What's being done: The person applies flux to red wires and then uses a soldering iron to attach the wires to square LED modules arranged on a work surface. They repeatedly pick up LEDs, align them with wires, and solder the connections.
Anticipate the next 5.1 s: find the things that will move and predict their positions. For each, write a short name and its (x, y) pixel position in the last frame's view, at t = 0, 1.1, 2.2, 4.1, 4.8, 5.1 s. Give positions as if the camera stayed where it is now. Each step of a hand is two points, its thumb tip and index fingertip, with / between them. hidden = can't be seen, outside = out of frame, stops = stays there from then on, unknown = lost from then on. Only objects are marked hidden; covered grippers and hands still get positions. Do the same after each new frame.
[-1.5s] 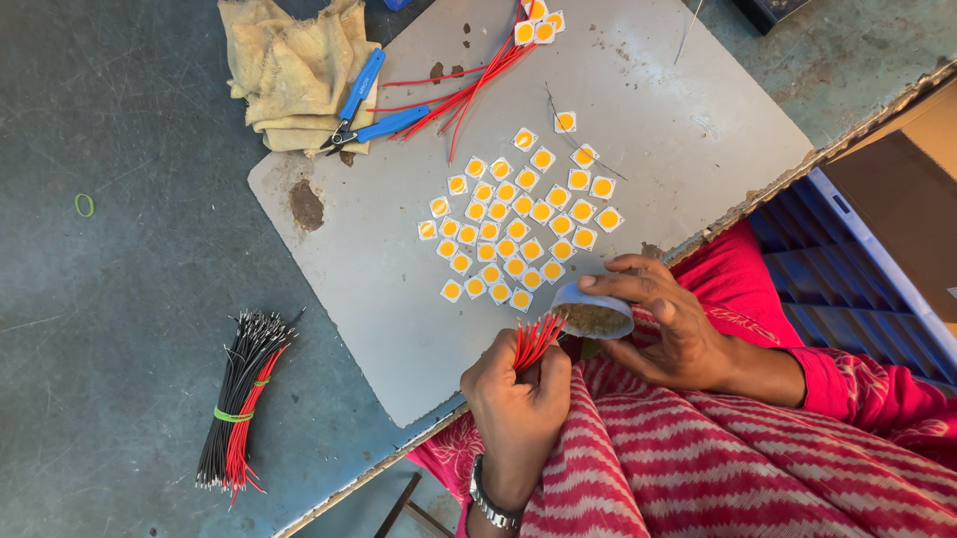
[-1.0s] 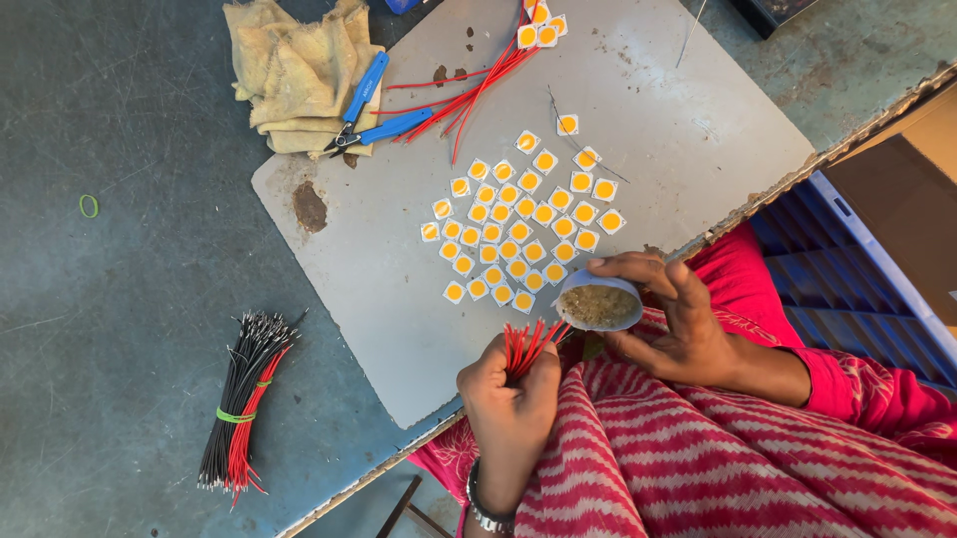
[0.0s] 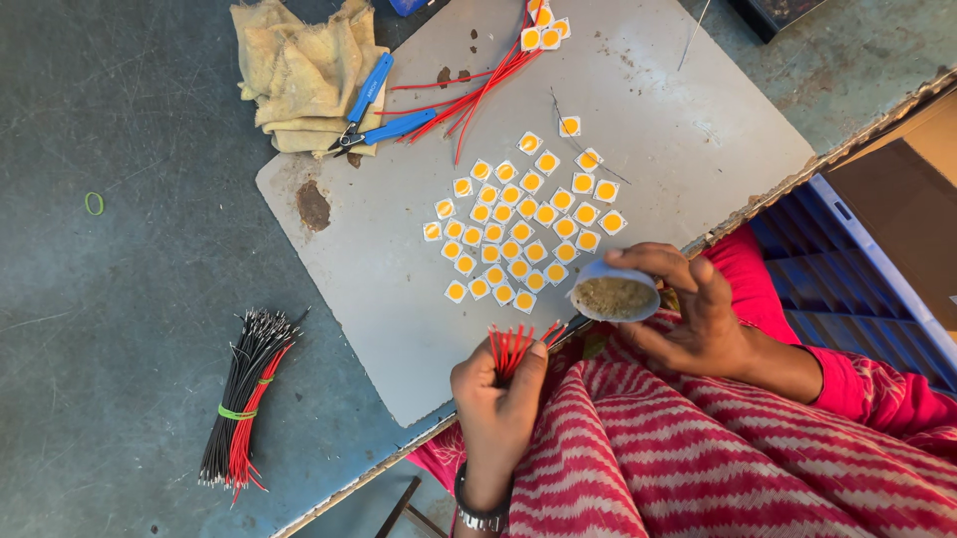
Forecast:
small cup of flux: (615, 293) (623, 293) (624, 296) (686, 109) stops
bunch of red wires: (511, 353) (552, 364) (506, 330) (437, 351) (448, 338) (448, 337)
blue soldering iron: hidden hidden hidden hidden (732, 178) (705, 209)
left hand: (538, 344)/(527, 372) (562, 355)/(548, 362) (527, 332)/(539, 351) (494, 351)/(475, 332) (495, 329)/(486, 334) (494, 331)/(485, 330)
right hand: (619, 320)/(698, 263) (627, 329)/(712, 228) (630, 324)/(721, 250) (894, 60)/(904, 19) (830, 192)/(779, 175) (709, 206)/(753, 203)

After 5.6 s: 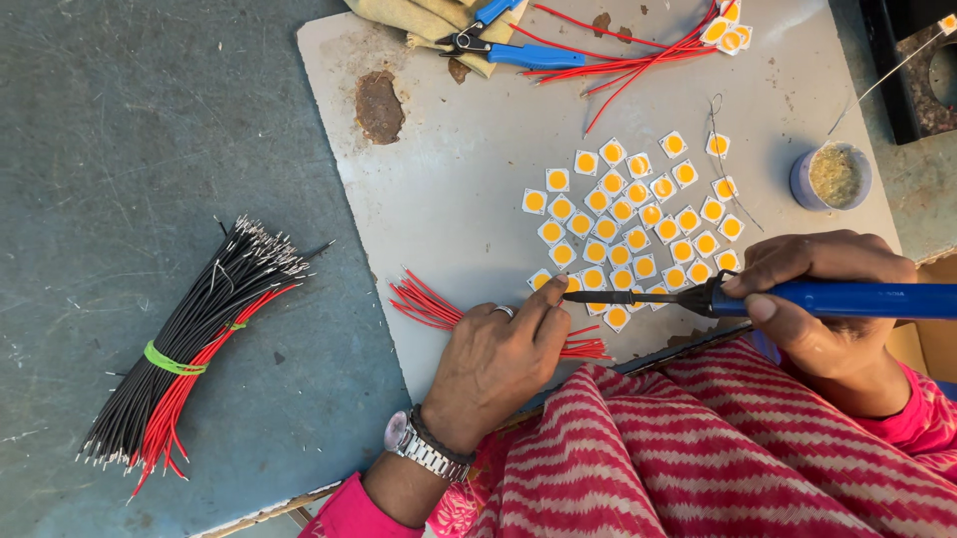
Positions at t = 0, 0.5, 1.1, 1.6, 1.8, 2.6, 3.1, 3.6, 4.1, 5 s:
bunch of red wires: (481, 324) (482, 324) (482, 323) (478, 323) (470, 327) (442, 377) (358, 355) (371, 335) (361, 346) (434, 319)
blue soldering iron: (755, 300) (772, 297) (761, 311) (797, 286) (907, 237) outside (951, 243) (948, 238) outside (836, 261)
square yellow LED module: (570, 285) (570, 285) (570, 285) (570, 285) (570, 285) (473, 288) (365, 300) (366, 274) (351, 252) (517, 236)
left hand: (542, 333)/(538, 328) (543, 332)/(540, 325) (543, 331)/(541, 324) (539, 336)/(536, 327) (539, 342)/(527, 330) (439, 332)/(432, 329) (381, 330)/(374, 320) (387, 334)/(378, 319) (369, 326)/(361, 318) (502, 328)/(496, 313)
right hand: (756, 294)/(747, 283) (792, 295)/(781, 282) (756, 308)/(751, 299) (829, 295)/(809, 282) (931, 231)/(904, 230) (951, 249)/(926, 244) (930, 239)/(914, 232) (926, 233)/(914, 226) (954, 227)/(929, 218) (904, 265)/(872, 275)

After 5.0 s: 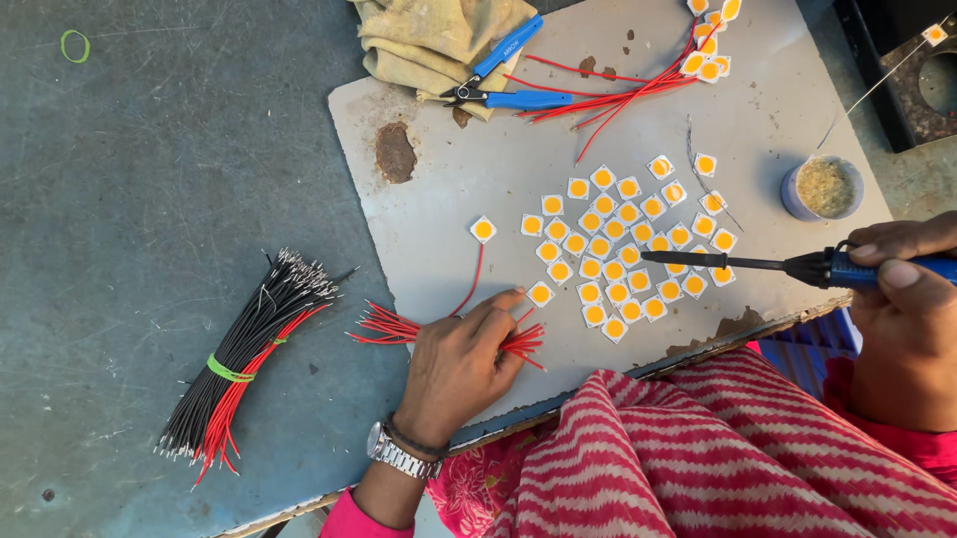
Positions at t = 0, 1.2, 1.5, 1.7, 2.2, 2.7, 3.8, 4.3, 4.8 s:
bunch of red wires: (449, 335) (464, 345) (482, 358) (497, 388) (500, 391) (502, 387) (504, 384) (480, 371) (486, 371)
blue soldering iron: (837, 269) (824, 269) (839, 278) (840, 283) (818, 296) (745, 319) (761, 310) (746, 321) (731, 322)
square yellow LED module: (540, 294) (540, 291) (568, 321) stops
left hand: (512, 342)/(505, 328) (541, 339)/(525, 329) (552, 365)/(543, 355) (563, 371)/(551, 378) (565, 367)/(555, 373) (562, 363)/(556, 367) (564, 362)/(559, 360) (542, 355)/(538, 359) (545, 354)/(541, 356)
right hand: (903, 271)/(876, 282) (886, 273)/(868, 278) (910, 284)/(879, 289) (912, 287)/(877, 288) (858, 298)/(863, 296) (727, 313)/(721, 307) (774, 308)/(756, 287) (732, 318)/(712, 307) (708, 321)/(692, 313)

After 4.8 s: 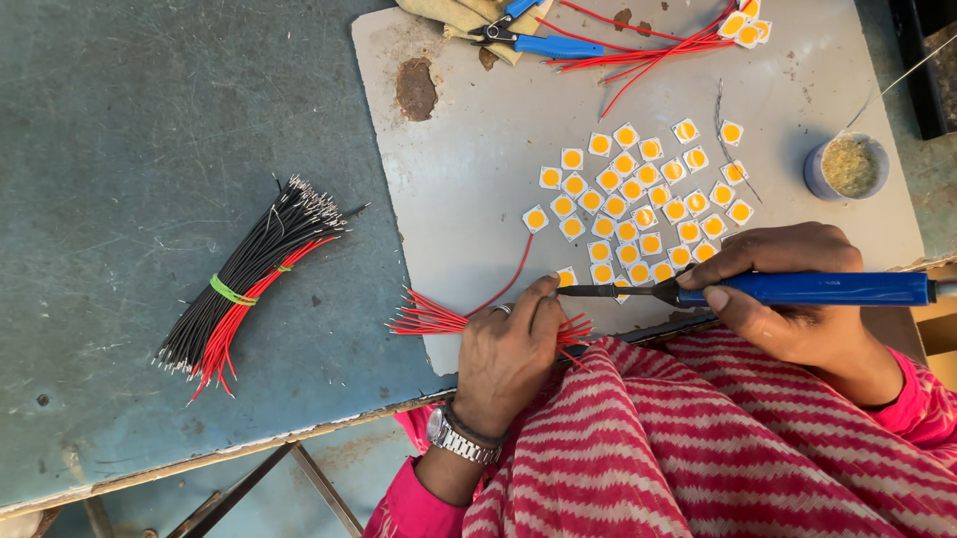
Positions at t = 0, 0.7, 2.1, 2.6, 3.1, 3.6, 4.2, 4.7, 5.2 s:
bunch of red wires: (486, 324) (488, 325) (466, 319) (482, 327) (481, 316) stops
blue soldering iron: (739, 290) (741, 292) (607, 261) (595, 263) (608, 259) (780, 299) (752, 317) (766, 317) (752, 317)
square yellow LED module: (601, 273) (601, 273) (585, 284) stops
left hand: (547, 313)/(543, 314) (549, 312)/(545, 307) (521, 300)/(523, 273) (557, 335)/(555, 314) (548, 328)/(545, 312) (551, 318)/(549, 309) (551, 326)/(548, 314) (556, 328)/(549, 314) (558, 330)/(549, 312)
right hand: (715, 287)/(701, 278) (717, 290)/(701, 280) (587, 304)/(599, 281) (585, 302)/(588, 281) (589, 300)/(599, 271) (781, 291)/(775, 287) (710, 305)/(711, 304) (725, 300)/(727, 302) (710, 303)/(709, 303)

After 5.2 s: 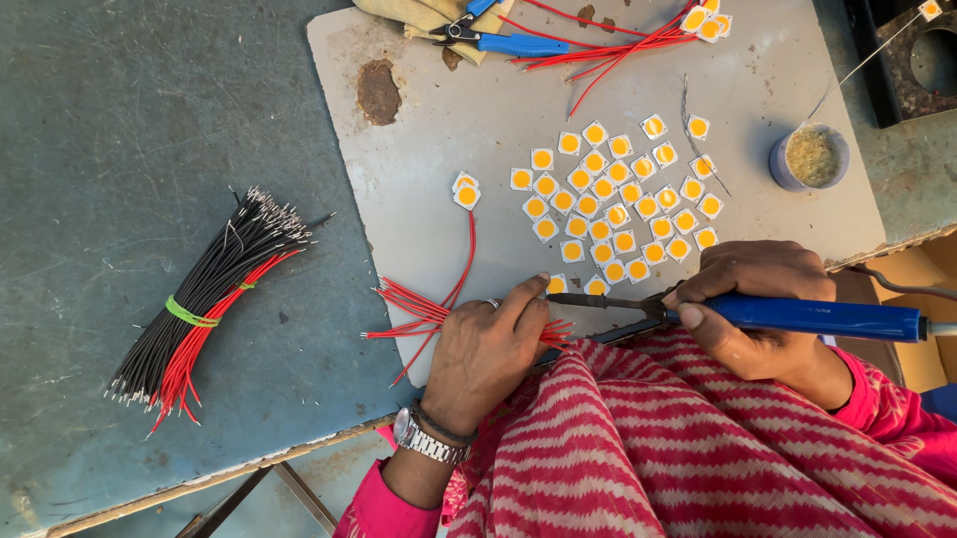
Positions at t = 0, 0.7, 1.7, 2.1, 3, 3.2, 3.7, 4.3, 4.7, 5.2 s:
bunch of red wires: (464, 321) (439, 330) (435, 333) (433, 333) (419, 323) (421, 316) (456, 309) (456, 309) (458, 311) (464, 312)
blue soldering iron: (727, 311) outside (918, 212) (925, 212) outside (937, 213) (843, 205) (775, 226) (600, 238) (582, 241)
square yellow LED module: (556, 285) (556, 285) (556, 285) (556, 285) (465, 210) (492, 188) (535, 204) stops
left hand: (538, 332)/(528, 315) (515, 329)/(515, 315) (510, 335)/(506, 323) (508, 338)/(511, 317) (475, 284)/(465, 268) (472, 288)/(470, 269) (524, 287)/(521, 267) (531, 296)/(525, 280) (537, 306)/(523, 292) (540, 320)/(533, 302)
right hand: (685, 298)/(684, 299) outside/(940, 221) (882, 200)/(873, 196) (887, 200)/(876, 196) outside/(949, 203) outside/(938, 213) (885, 174)/(864, 184) (844, 244)/(791, 219) (588, 263)/(588, 247) (572, 276)/(567, 250)

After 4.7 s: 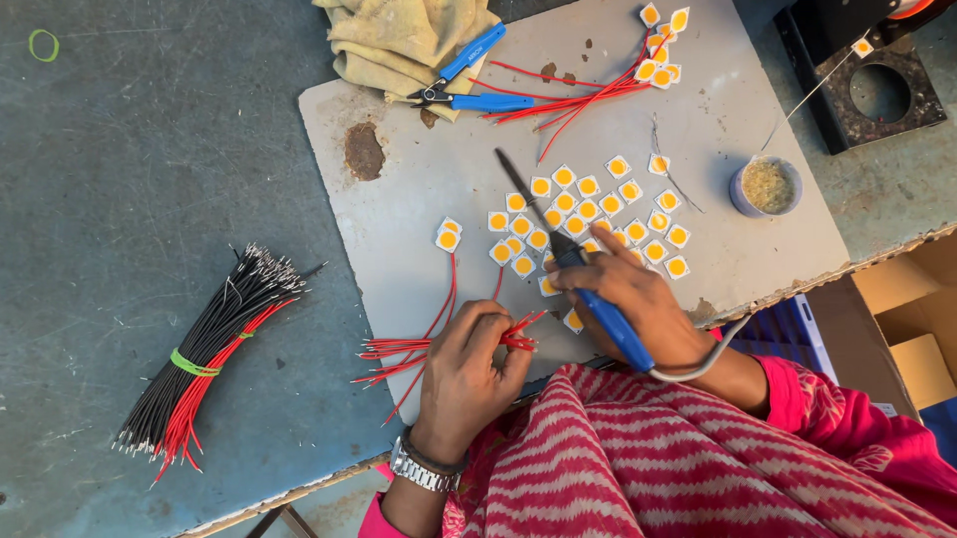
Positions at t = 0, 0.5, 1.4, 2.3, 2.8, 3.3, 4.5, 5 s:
bunch of red wires: (446, 348) (453, 349) (453, 352) (457, 350) (457, 350) (458, 350) (422, 350) (408, 349)
blue soldering iron: (577, 272) (561, 276) (686, 259) (699, 299) (710, 299) (714, 299) (726, 293) (658, 265)
square yellow LED module: (547, 285) (541, 298) (542, 302) (542, 302) (542, 302) (542, 302) (515, 282) (490, 268)
left hand: (521, 339)/(507, 327) (526, 353)/(518, 336) (520, 342)/(516, 335) (521, 341)/(519, 332) (526, 342)/(523, 335) (528, 340)/(523, 337) (477, 317)/(476, 300) (460, 306)/(455, 287)
right hand: (569, 296)/(564, 282) (555, 308)/(545, 285) (693, 294)/(685, 236) (662, 300)/(662, 291) (672, 299)/(672, 290) (675, 301)/(675, 289) (695, 292)/(692, 283) (656, 293)/(644, 249)

